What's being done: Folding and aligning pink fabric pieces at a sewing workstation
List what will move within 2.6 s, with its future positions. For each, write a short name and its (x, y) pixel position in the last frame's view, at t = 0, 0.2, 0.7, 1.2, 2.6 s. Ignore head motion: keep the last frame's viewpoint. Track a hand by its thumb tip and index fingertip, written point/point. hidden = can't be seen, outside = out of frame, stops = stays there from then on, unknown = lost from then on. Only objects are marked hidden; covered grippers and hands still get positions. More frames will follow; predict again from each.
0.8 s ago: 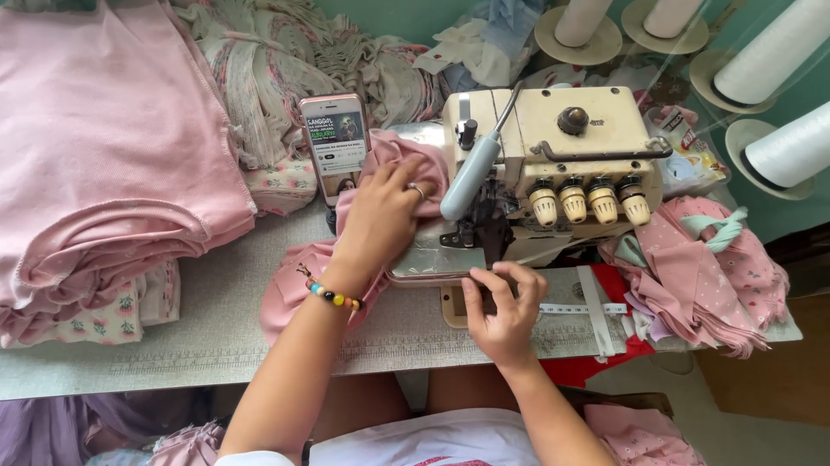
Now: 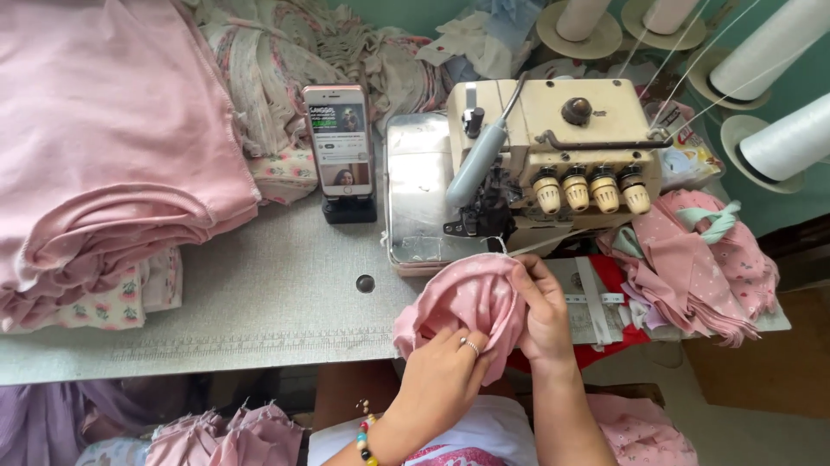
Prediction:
pink dotted fabric piece: (464, 308) (450, 328) (384, 348) (374, 332) (396, 316)
left hand: (491, 355)/(476, 355) (450, 365)/(454, 356) (381, 319)/(363, 298) (380, 352)/(381, 373) (447, 259)/(454, 232)
right hand: (514, 271)/(513, 268) (491, 323)/(493, 311) (431, 334)/(434, 334) (388, 365)/(402, 339) (462, 306)/(471, 284)

